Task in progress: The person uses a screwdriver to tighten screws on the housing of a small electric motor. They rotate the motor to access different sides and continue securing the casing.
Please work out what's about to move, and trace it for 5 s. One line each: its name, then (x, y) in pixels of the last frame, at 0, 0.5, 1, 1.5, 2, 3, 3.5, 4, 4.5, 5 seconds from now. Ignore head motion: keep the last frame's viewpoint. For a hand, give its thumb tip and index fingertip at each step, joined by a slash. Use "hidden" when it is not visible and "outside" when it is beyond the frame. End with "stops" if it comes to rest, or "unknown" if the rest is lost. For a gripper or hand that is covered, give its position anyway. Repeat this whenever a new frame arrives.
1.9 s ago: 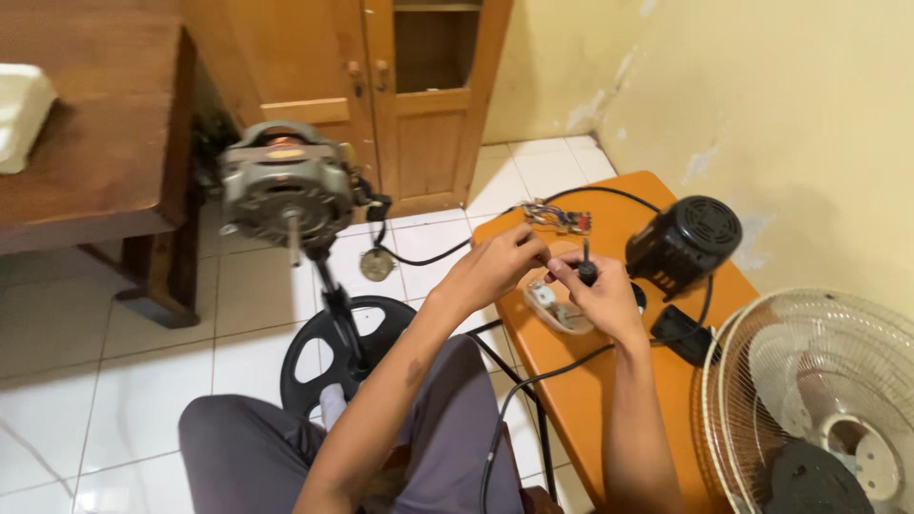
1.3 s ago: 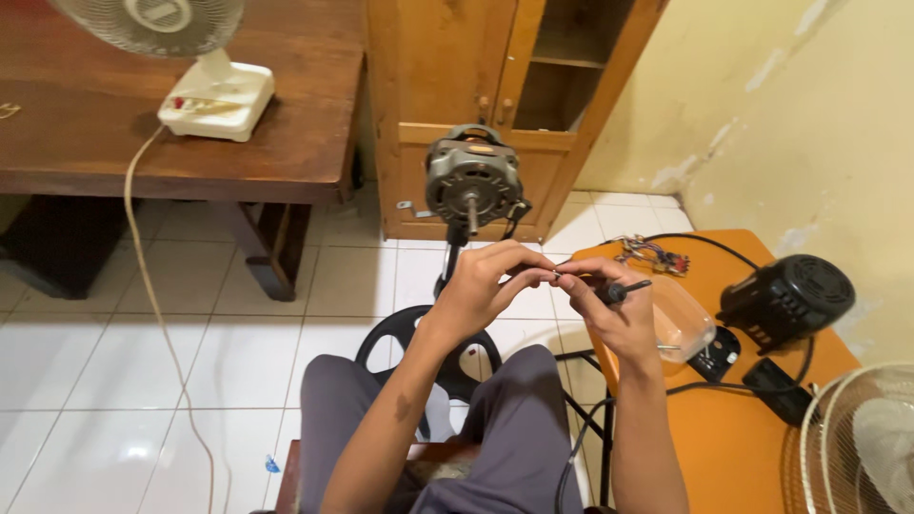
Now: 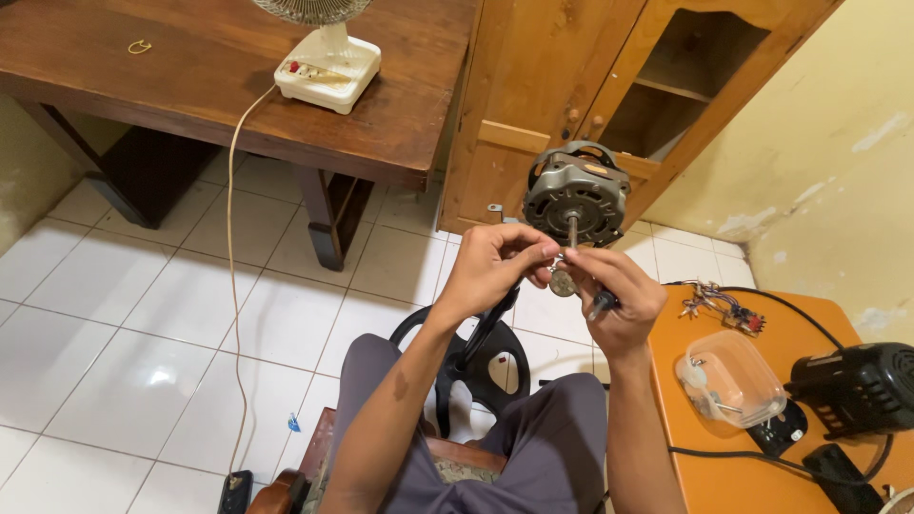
black-handled screwdriver: (601, 303) (602, 305) (620, 293) (625, 292) (635, 291) (625, 292) (608, 299) (589, 306) (620, 298) (641, 290)
small metal screw: (560, 256) (572, 251) (574, 251) (578, 248) (581, 248) (581, 248) (565, 252) (566, 248) (573, 252) hidden
left hand: (551, 248)/(554, 249) (562, 245)/(566, 247) (563, 242)/(569, 241) (562, 240)/(568, 236) (563, 241)/(568, 236) (570, 253)/(578, 244) (560, 259)/(564, 251) (560, 254)/(564, 249) (557, 247)/(567, 245) (562, 226)/(564, 225)
right hand: (567, 264)/(578, 246) (583, 262)/(587, 250) (580, 257)/(585, 245) (581, 253)/(590, 239) (584, 258)/(593, 239) (586, 253)/(593, 236) (575, 266)/(573, 248) (563, 270)/(571, 244) (575, 259)/(592, 244) (602, 251)/(606, 251)

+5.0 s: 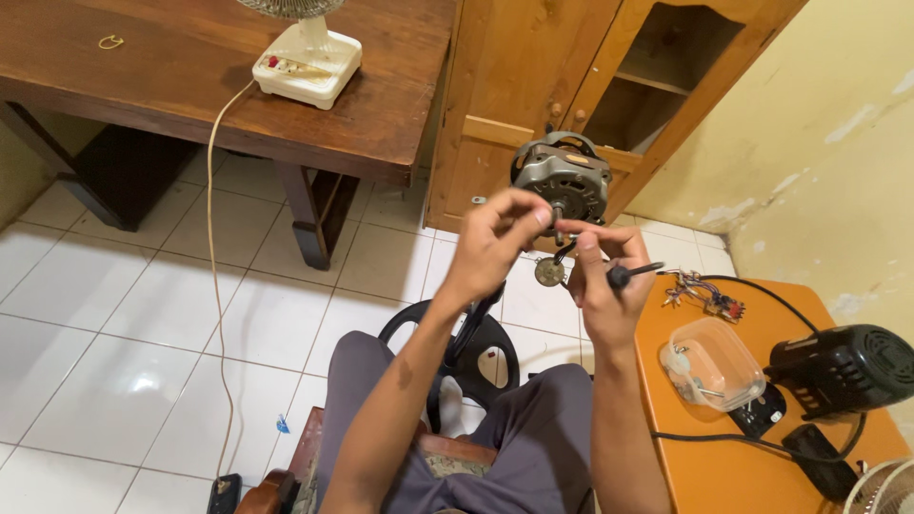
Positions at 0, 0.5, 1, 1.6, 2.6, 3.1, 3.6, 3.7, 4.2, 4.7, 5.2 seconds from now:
black-handled screwdriver: (623, 276) (609, 231) (631, 226) (609, 250) (599, 244) (600, 241) (599, 237) (598, 237) (585, 235) (578, 230) (594, 227)
gray metal fan motor on a stand: (560, 180) (561, 183) (555, 198) (562, 197) (563, 198) (564, 198) (562, 195) (562, 195) (559, 191) stops
small metal screw: hidden hidden hidden (574, 209) (562, 194) (561, 192) (559, 189) (560, 189) stops
left hand: (545, 215)/(546, 214) (536, 155)/(537, 150) (532, 171)/(531, 164) (537, 182)/(533, 170) (540, 186)/(543, 174) (540, 186)/(544, 175) (537, 186)/(544, 172) (538, 187)/(542, 173) (568, 223)/(539, 167) (563, 228)/(538, 167) (571, 222)/(536, 169)
right hand: (584, 239)/(588, 239) (581, 202)/(581, 203) (599, 193)/(605, 184) (583, 210)/(589, 199) (583, 214)/(584, 196) (579, 213)/(583, 196) (575, 205)/(583, 194) (575, 205)/(584, 193) (567, 202)/(577, 189) (565, 197)/(578, 173) (567, 192)/(593, 166)

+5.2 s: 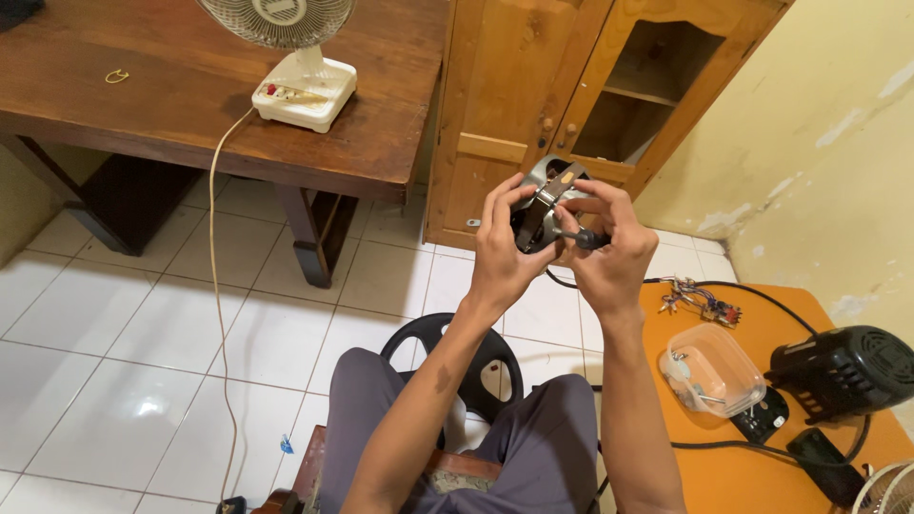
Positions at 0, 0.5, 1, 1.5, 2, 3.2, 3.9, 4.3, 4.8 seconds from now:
black-handled screwdriver: (587, 240) (600, 230) (612, 244) (607, 245) (605, 246) stops
right hand: (560, 208)/(583, 182) (561, 208)/(584, 185) (574, 226)/(594, 209) (597, 250)/(616, 234) (592, 250)/(612, 233) (593, 244)/(610, 226) (595, 239)/(604, 230) (592, 250)/(613, 234) (602, 252)/(617, 234)

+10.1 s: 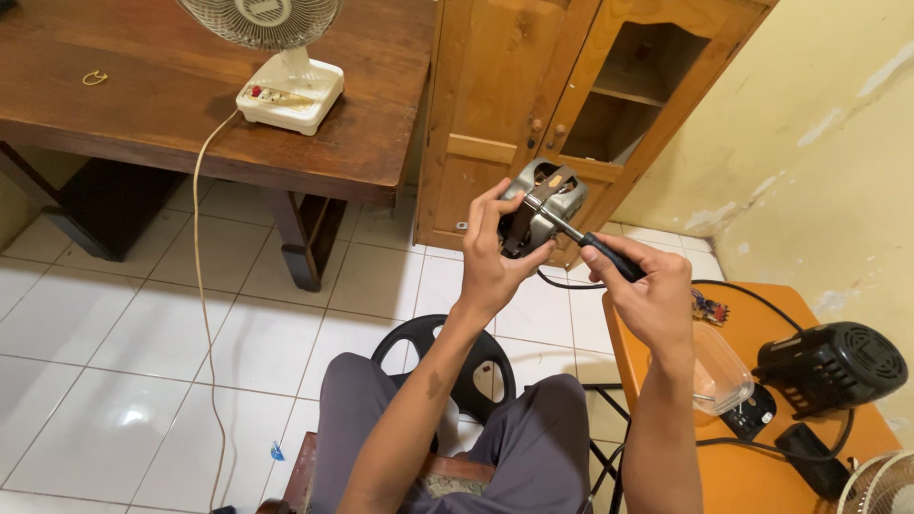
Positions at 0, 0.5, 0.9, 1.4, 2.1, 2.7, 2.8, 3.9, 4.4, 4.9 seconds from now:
black-handled screwdriver: (591, 244) (586, 244) (581, 245) (581, 247) (581, 247) (576, 243) (575, 243) (583, 243) (588, 243) (734, 325)
gray metal fan motor on a stand: (541, 206) (540, 205) (541, 205) (542, 205) (538, 204) (542, 206) (543, 204) (543, 204) (542, 194) (570, 216)
left hand: (552, 243)/(520, 196) (549, 245)/(518, 195) (547, 243)/(520, 197) (548, 242)/(519, 201) (550, 238)/(514, 204) (550, 239)/(518, 205) (552, 238)/(518, 200) (544, 234)/(521, 186) (549, 225)/(523, 161) (702, 306)/(713, 282)
right hand: (587, 249)/(593, 236) (583, 245)/(586, 237) (572, 249)/(583, 235) (574, 244)/(575, 243) (567, 250)/(591, 243) (575, 239)/(580, 248) (571, 239)/(578, 245) (572, 238)/(572, 237) (580, 237)/(579, 232) (724, 329)/(727, 311)

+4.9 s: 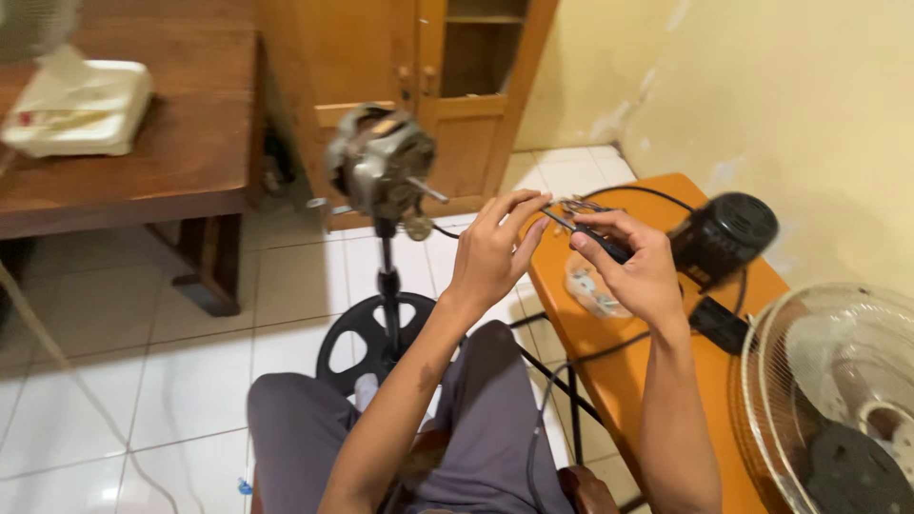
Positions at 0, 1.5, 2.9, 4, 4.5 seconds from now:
black-handled screwdriver: (584, 233) (635, 265) (636, 260) (641, 260) (644, 246)
left hand: (544, 224)/(548, 197) (579, 264)/(580, 255) (585, 271)/(600, 252) (599, 288)/(597, 284) (602, 238)/(611, 230)
right hand: (575, 239)/(577, 221) (630, 281)/(630, 271) (634, 277)/(632, 265) (627, 267)/(634, 260) (619, 246)/(611, 235)

